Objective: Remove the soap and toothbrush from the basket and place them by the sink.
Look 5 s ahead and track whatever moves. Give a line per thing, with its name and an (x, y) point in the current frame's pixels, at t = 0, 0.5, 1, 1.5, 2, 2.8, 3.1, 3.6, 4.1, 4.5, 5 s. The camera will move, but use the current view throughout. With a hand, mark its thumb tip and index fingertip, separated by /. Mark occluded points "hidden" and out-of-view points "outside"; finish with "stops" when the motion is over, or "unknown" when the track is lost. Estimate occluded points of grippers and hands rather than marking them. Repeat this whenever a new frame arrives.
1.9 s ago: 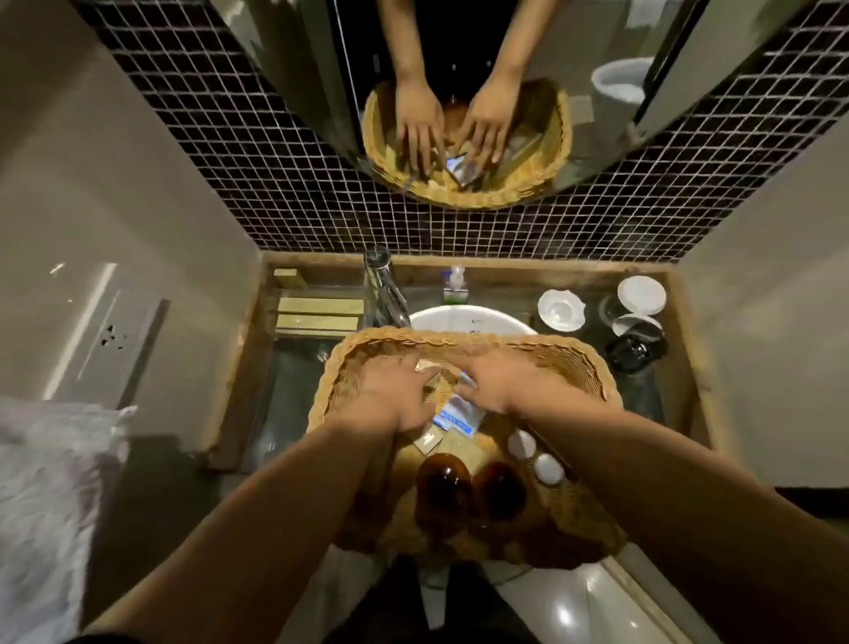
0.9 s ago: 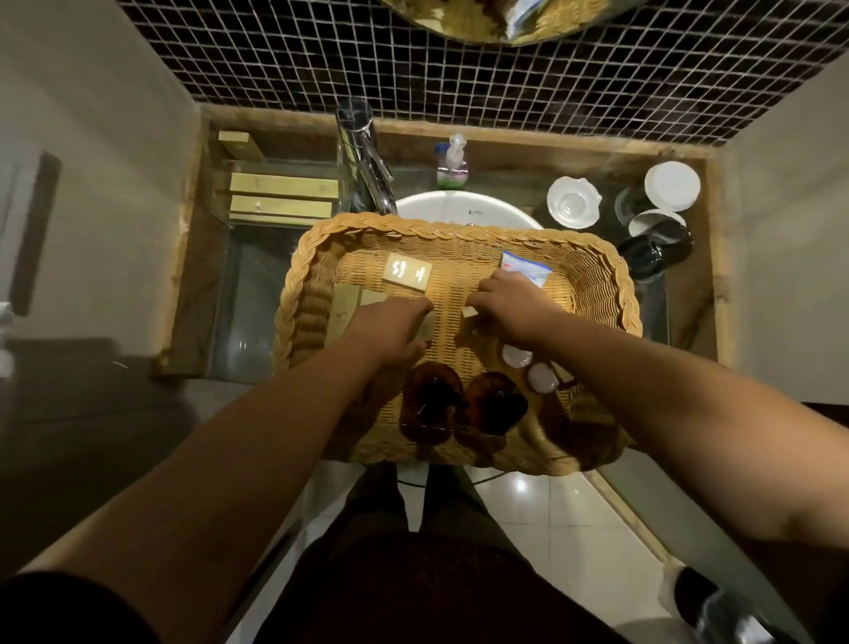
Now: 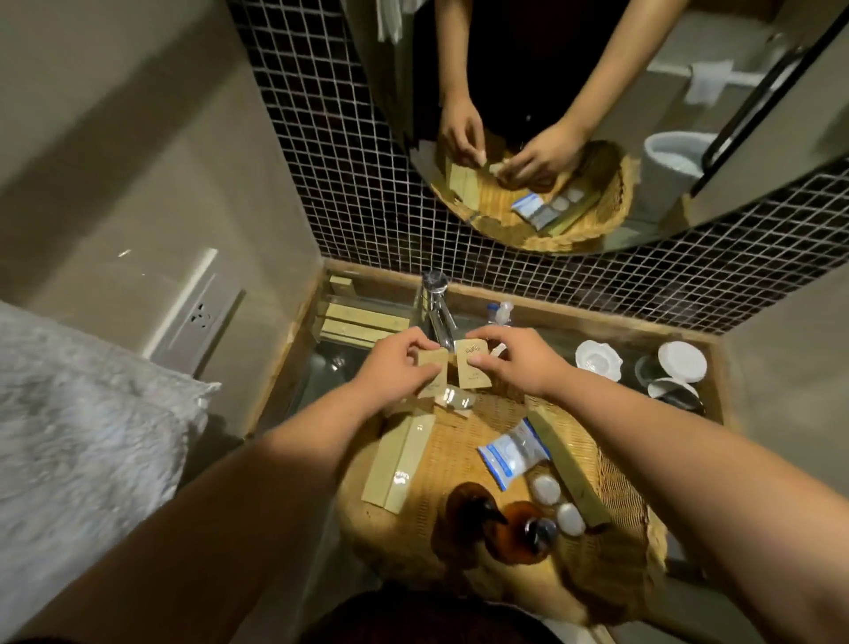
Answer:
small beige box: (432, 370) (376, 303) (346, 279) hidden hidden hidden hidden hidden (343, 280) stops
small beige box: (472, 363) (418, 300) (380, 279) hidden hidden hidden hidden (360, 284) stops
small beige box: (458, 400) (458, 400) (458, 400) (458, 400) (458, 400) (458, 400) (458, 400) (458, 400) (458, 400) (458, 400) (475, 417)
left hand: (439, 368)/(439, 353) (378, 289)/(382, 274) (340, 285)/(350, 273) (349, 273)/(348, 272) (342, 274)/(339, 267) (346, 331)/(346, 295) (347, 323)/(347, 289) (345, 317)/(340, 278) (459, 403)/(456, 393) (461, 419)/(453, 382) (468, 412)/(460, 379)
right hand: (471, 358)/(466, 339) (416, 292)/(412, 270) (387, 277)/(383, 262) (380, 295)/(378, 287) (372, 299)/(371, 289) (358, 309)/(362, 297) (350, 311)/(358, 291) (363, 305)/(371, 274) (476, 420)/(463, 403) (478, 427)/(479, 395) (471, 430)/(478, 407)

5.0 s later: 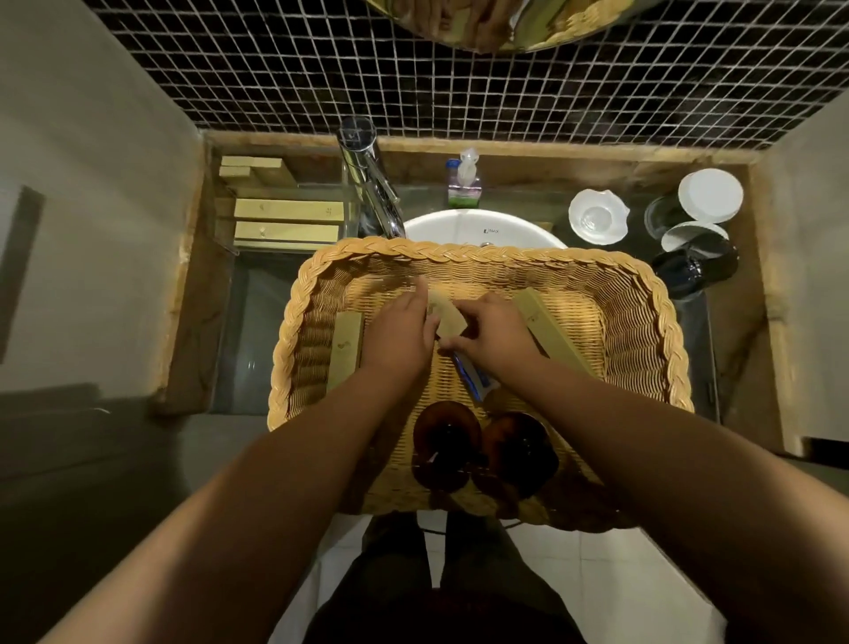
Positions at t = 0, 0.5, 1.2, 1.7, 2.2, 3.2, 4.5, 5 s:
small beige box: (447, 316) (416, 236) (277, 153) hidden hidden hidden (263, 173) (263, 173)
blue and white packet: (475, 376) (475, 376) (475, 376) (475, 376) (475, 376) (475, 376) (475, 376) (488, 365)
left hand: (436, 312)/(421, 273) (387, 213)/(396, 189) (242, 158)/(254, 141) (251, 188)/(259, 169) (264, 228)/(255, 175) (263, 228)/(248, 171) (472, 289)/(475, 255) (509, 355)/(502, 330)
right hand: (442, 335)/(449, 303) (429, 246)/(422, 217) (282, 164)/(280, 140) (300, 183)/(297, 168) (291, 201)/(294, 194) (283, 231)/(281, 204) (488, 311)/(501, 233) (500, 370)/(510, 315)

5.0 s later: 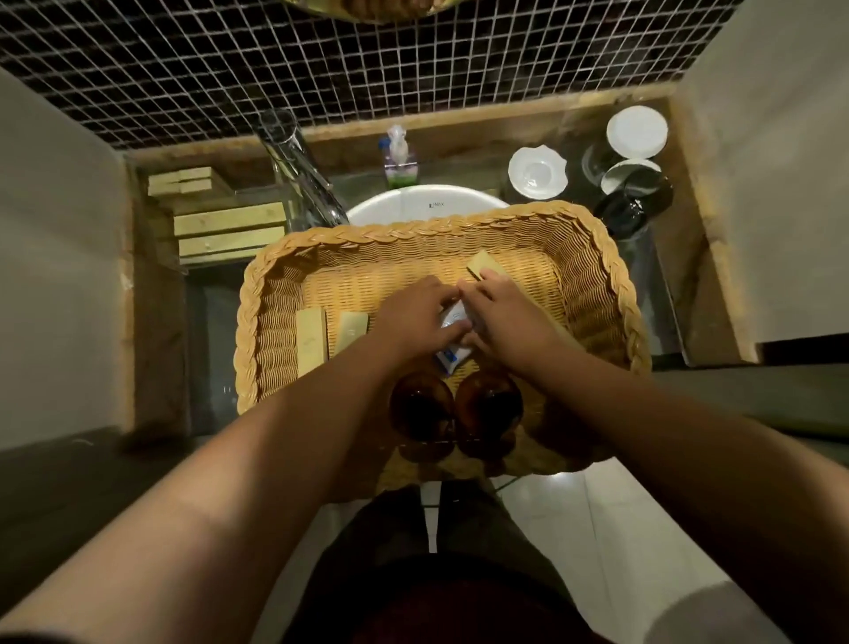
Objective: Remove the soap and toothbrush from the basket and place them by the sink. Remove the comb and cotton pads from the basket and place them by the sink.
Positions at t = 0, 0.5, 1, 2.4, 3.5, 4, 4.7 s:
blue and white packet: (455, 335) (453, 316) (417, 284) (233, 175) (244, 177) stops
long beige box: (310, 341) (310, 341) (310, 341) (310, 341) (310, 341) (340, 322) (378, 298)
long beige box: (352, 332) (352, 332) (352, 332) (352, 332) (352, 332) (352, 332) (437, 311)
left hand: (472, 321)/(462, 299) (444, 301)/(429, 278) (399, 265)/(403, 251) (208, 179)/(210, 172) (208, 225)/(190, 181) (342, 356)/(326, 323) (409, 344)/(405, 280)
right hand: (466, 337)/(466, 282) (441, 318)/(479, 303) (415, 283)/(431, 255) (248, 210)/(244, 165) (263, 217)/(244, 155) (377, 337)/(337, 312) (486, 323)/(443, 280)

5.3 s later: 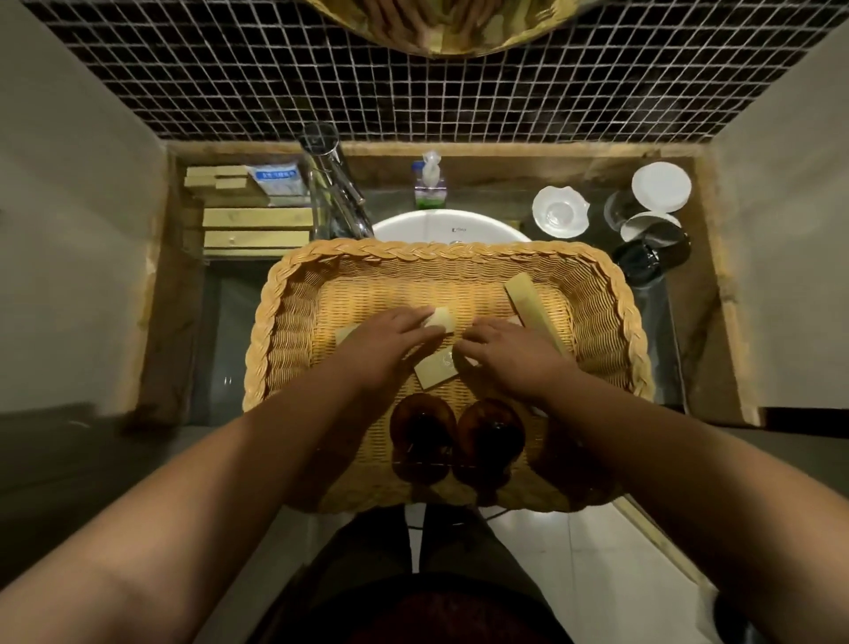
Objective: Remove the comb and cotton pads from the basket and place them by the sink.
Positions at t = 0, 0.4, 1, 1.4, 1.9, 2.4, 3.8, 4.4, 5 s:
long beige box: (391, 329) (369, 324) (368, 314) (363, 271) (215, 218) (243, 218) (247, 236) hidden hidden
long beige box: (467, 356) (468, 331) (461, 322) (458, 267) (387, 172) (347, 184) (347, 188) (233, 220) (244, 230)
left hand: (412, 362)/(443, 324) (381, 355)/(400, 310) (393, 343)/(393, 289) (378, 299)/(396, 237) (224, 253)/(246, 177) (238, 237)/(275, 193) (261, 303)/(258, 234) (260, 365)/(247, 313) (274, 368)/(265, 321)
right hand: (479, 367)/(453, 337) (481, 362)/(454, 319) (456, 347)/(453, 332) (481, 307)/(442, 261) (408, 200)/(361, 155) (353, 215)/(325, 171) (363, 212)/(323, 176) (229, 233)/(205, 216) (249, 241)/(242, 231)

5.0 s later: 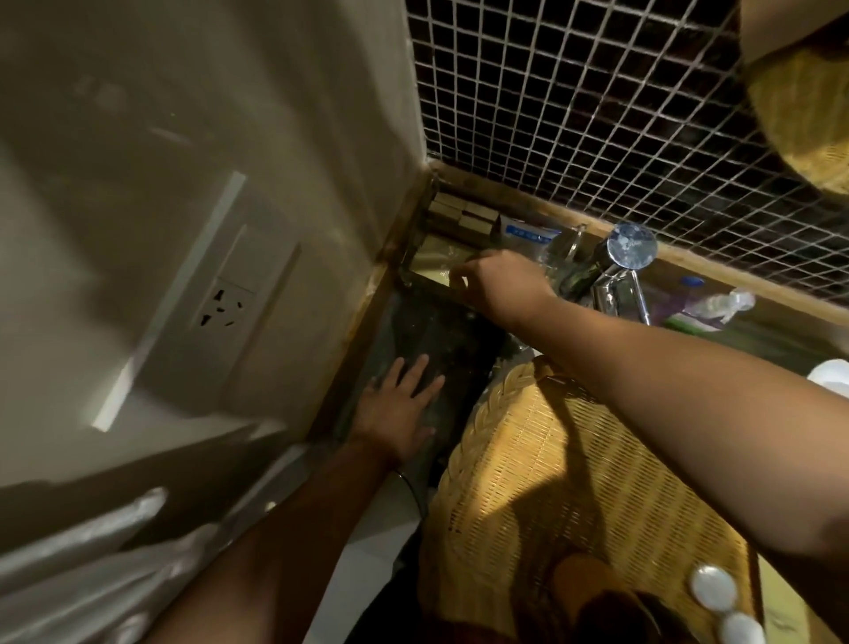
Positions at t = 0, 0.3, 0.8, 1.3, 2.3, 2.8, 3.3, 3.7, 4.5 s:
small round white soap: (714, 588) (714, 588) (714, 588) (714, 588) (714, 588) (715, 590) (676, 552) (611, 492) (697, 486)
small round white soap: (742, 631) (742, 631) (742, 631) (742, 631) hidden hidden hidden hidden (734, 533)
left hand: (435, 425)/(442, 370) (435, 424)/(442, 370) (428, 422)/(442, 371) (459, 359)/(462, 317) (742, 590)/(756, 538) (703, 605)/(729, 578) (676, 574)/(681, 532) (609, 516)/(606, 475) (724, 516)/(728, 479)
right hand: (471, 295)/(466, 279) (460, 294)/(470, 286) (450, 311)/(448, 267) (521, 338)/(534, 270) (803, 629)/outside (734, 633)/(774, 587) (742, 641)/(743, 627) (677, 556)/(662, 499) (740, 559)/(752, 494)

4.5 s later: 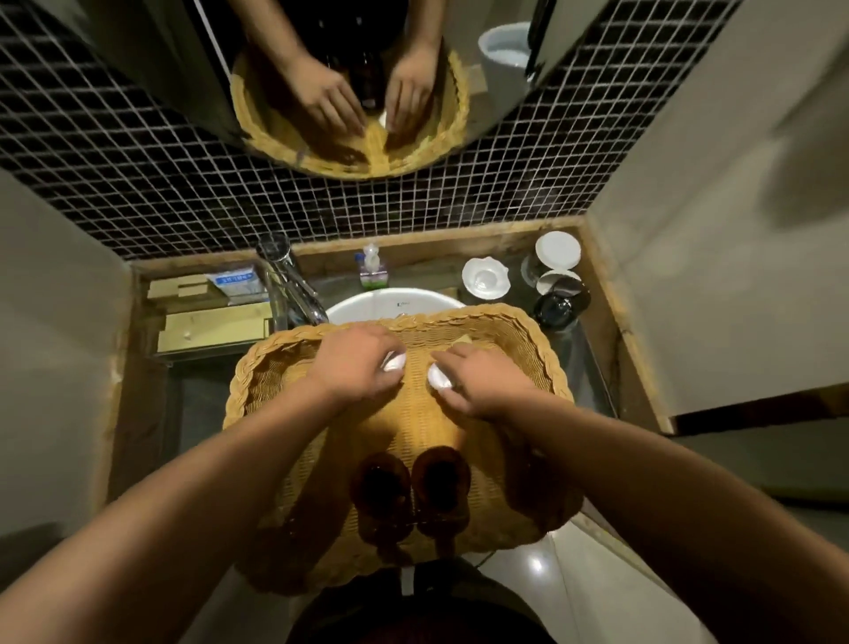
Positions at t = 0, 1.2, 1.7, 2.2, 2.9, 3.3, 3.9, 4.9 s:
long beige box: (463, 344) (463, 344) (463, 344) (463, 344) (463, 344) (463, 344) (463, 344) (477, 406)
small round white soap: (394, 361) hidden (487, 276) (486, 278) hidden hidden hidden hidden
small round white soap: (439, 377) (514, 290) (517, 295) (514, 295) (492, 275) stops
left hand: (408, 366)/(408, 346) (486, 284)/(492, 267) (485, 285)/(490, 266) (488, 287)/(491, 270) (455, 282)/(447, 262) (457, 281)/(450, 265) (453, 273)/(442, 267) (461, 396)/(470, 378)
right hand: (439, 387)/(433, 348) (508, 299)/(514, 278) (513, 303)/(520, 282) (509, 303)/(518, 282) (489, 281)/(493, 269) (491, 285)/(489, 266) (508, 252)/(505, 241) (495, 404)/(499, 367)

